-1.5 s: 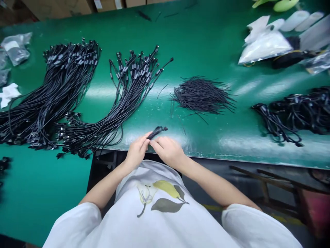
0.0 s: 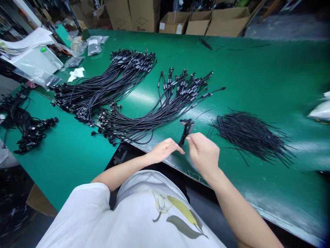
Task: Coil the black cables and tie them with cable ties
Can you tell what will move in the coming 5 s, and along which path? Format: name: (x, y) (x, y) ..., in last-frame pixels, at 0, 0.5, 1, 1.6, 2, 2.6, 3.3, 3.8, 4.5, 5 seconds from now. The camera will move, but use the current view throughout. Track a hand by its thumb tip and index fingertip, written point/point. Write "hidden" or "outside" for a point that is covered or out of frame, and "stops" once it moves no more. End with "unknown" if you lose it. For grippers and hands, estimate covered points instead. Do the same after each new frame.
black cable: (185, 132) (179, 140) (189, 141) (220, 157) outside hidden hidden hidden hidden hidden
black cable: hidden hidden hidden hidden hidden hidden (183, 70) (171, 92) (172, 139) (162, 116)
thin black twist tie: (186, 136) (180, 143) (188, 145) hidden hidden hidden hidden hidden hidden hidden
left hand: (178, 138)/(181, 152) (181, 148)/(183, 139) (192, 150)/(187, 146) (209, 165)/(206, 163) (164, 141)/(163, 130) (163, 125)/(164, 123) (133, 106)/(135, 109) (105, 100)/(111, 102) (164, 142)/(169, 140) (144, 115)/(151, 112)
right hand: (186, 140)/(183, 144) (183, 144)/(182, 150) (193, 149)/(187, 147) (233, 151)/(215, 156) outside (212, 130)/(206, 125) (262, 32)/(248, 35) (244, 100)/(244, 101) (179, 145)/(184, 145) (198, 145)/(193, 143)

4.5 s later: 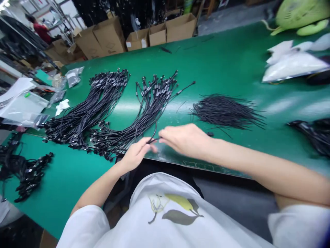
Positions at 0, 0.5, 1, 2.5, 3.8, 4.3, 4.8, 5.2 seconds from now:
black cable: (154, 138) (140, 122) (137, 118) (165, 149) (175, 161) (170, 149) (173, 143) (163, 151)
thin black twist tie: hidden hidden hidden hidden hidden (263, 115) (167, 145) (161, 143)
left hand: (147, 143)/(152, 140) (122, 126)/(129, 122) (104, 127)/(108, 120) (165, 151)/(171, 161) (178, 161)/(174, 168) (169, 151)/(169, 156) (173, 145)/(177, 145) (166, 150)/(165, 155)
right hand: (161, 142)/(166, 140) (178, 136)/(176, 137) (189, 124)/(189, 126) (165, 131)/(159, 134) (177, 165)/(178, 164) (272, 117)/(270, 117) (178, 153)/(175, 155) (166, 154)/(165, 154)

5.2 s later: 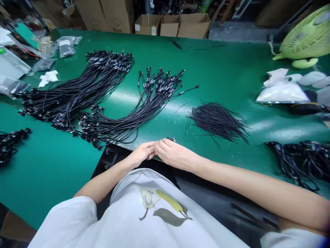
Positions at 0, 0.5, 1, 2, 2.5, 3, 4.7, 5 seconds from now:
black cable: (156, 147) (151, 134) (141, 148) (156, 133) outside hidden hidden hidden
black cable: hidden hidden hidden hidden hidden (120, 148) (127, 96) (134, 129)
thin black twist tie: (156, 139) (150, 136) (143, 149) (156, 134) hidden hidden hidden hidden
left hand: (160, 146)/(158, 152) (146, 126)/(159, 131) (131, 124)/(151, 138) (159, 126)/(160, 127) (116, 155)/(111, 147) (122, 155)/(123, 156) (104, 133)/(105, 134) (136, 148)/(143, 142)
right hand: (160, 151)/(158, 151) (152, 138)/(153, 142) (150, 146)/(152, 151) (161, 142)/(162, 132) outside/(308, 150) (189, 138)/(185, 131) unknown

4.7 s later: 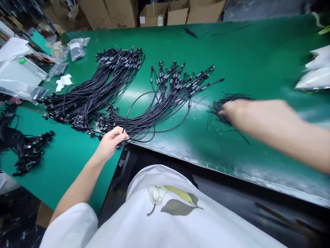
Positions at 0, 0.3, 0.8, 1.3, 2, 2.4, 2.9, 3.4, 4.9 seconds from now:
black cable: (147, 94) (157, 128) (149, 114) (170, 139) (167, 142) (165, 147) (170, 160) (172, 152) (186, 146)
left hand: (125, 134)/(126, 135) (161, 149)/(167, 142) (123, 118)/(130, 112) (168, 146)/(169, 153) (166, 139)/(165, 151) (171, 157)/(171, 145) (175, 165)/(174, 166) (170, 147)/(171, 154) (183, 146)/(182, 154)

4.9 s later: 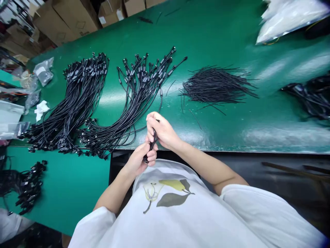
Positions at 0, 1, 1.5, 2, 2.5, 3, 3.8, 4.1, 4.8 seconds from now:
black cable: (152, 141) (167, 157) (166, 148) (154, 131) (158, 130) (157, 137) (156, 147) (152, 134) (150, 140)
thin black twist tie: hidden hidden hidden (245, 68) (156, 132) hidden hidden hidden (151, 139)
left hand: (149, 143)/(154, 149) (164, 158)/(164, 158) (169, 143)/(166, 152) (156, 133)/(156, 140) (158, 131)/(162, 130) (154, 142)/(159, 145) (156, 146)/(158, 151) (153, 137)/(156, 138) unknown
right hand: (149, 118)/(148, 122) (166, 158)/(172, 166) (172, 145)/(173, 141) (252, 70)/(247, 71) (161, 137)/(159, 139) (157, 144)/(157, 143) (157, 144)/(162, 147) (153, 135)/(157, 137) (153, 140)/(155, 144)

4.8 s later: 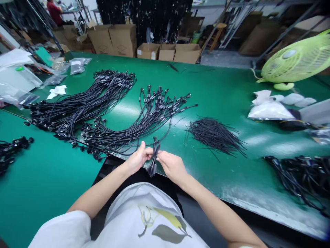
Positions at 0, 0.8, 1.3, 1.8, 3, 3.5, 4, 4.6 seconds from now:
black cable: (154, 157) (163, 153) (178, 151) outside hidden hidden hidden hidden
black cable: (160, 140) (160, 140) (160, 140) (151, 142) (165, 130) (170, 108) (151, 117) (143, 126)
thin black twist tie: (155, 156) (164, 155) hidden hidden hidden hidden hidden hidden
right hand: (158, 158)/(157, 163) (169, 158)/(168, 168) (179, 160)/(180, 147) outside (202, 95)/(207, 95) (220, 84)/(229, 84) (200, 155)/(202, 160) (185, 145)/(182, 145)

